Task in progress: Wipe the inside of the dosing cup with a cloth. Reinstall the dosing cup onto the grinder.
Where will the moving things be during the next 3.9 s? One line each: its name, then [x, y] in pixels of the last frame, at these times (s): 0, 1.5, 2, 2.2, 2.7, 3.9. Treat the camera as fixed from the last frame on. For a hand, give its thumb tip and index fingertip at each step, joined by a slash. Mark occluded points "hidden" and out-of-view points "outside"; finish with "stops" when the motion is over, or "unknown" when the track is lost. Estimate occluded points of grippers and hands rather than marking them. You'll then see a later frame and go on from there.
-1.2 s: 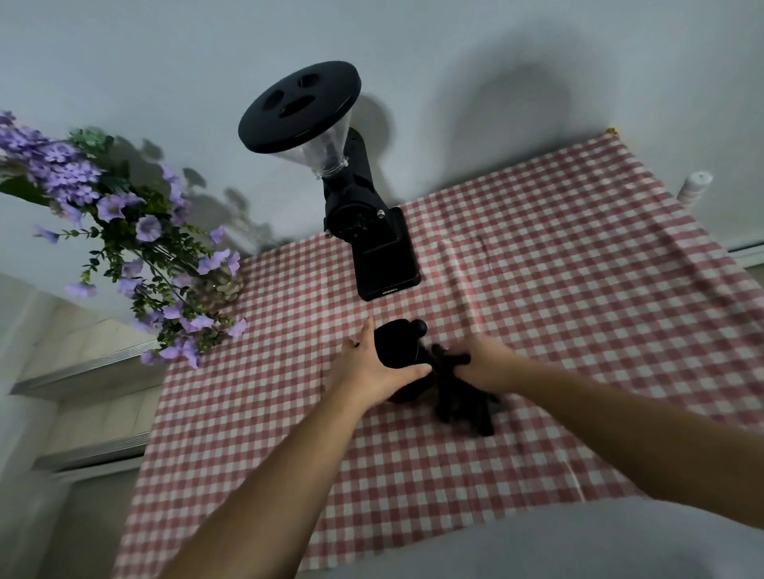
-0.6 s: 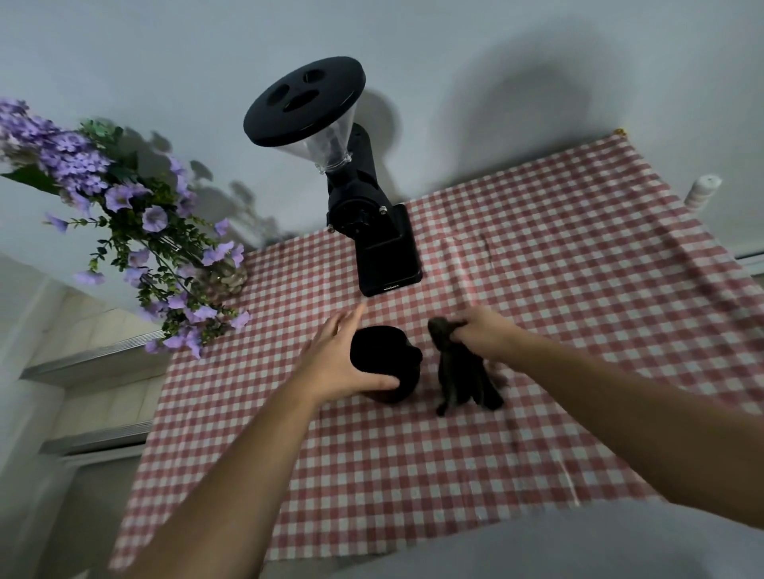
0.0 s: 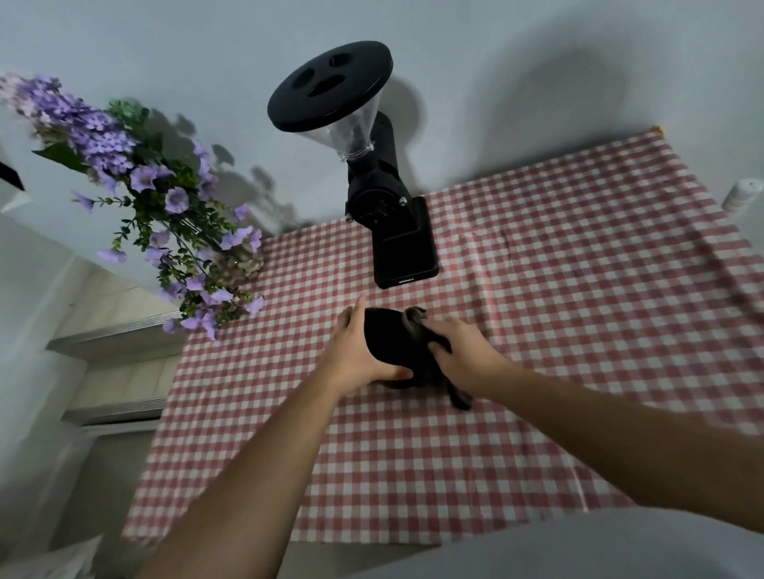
black dosing cup: [393, 346] [401, 333] [393, 332] [393, 332] [395, 331] [396, 296]
dark cloth: [437, 356] [535, 330] [522, 340] stops
left hand: [414, 374]/[362, 291] [380, 370]/[399, 275] [370, 335]/[348, 316] [369, 364]/[367, 356] [353, 340]/[353, 328] [353, 291]/[353, 280]
right hand: [430, 340]/[415, 318] [521, 359]/[497, 326] [439, 269]/[427, 270] [430, 281]/[415, 278] [438, 293]/[425, 290] [435, 276]/[434, 264]

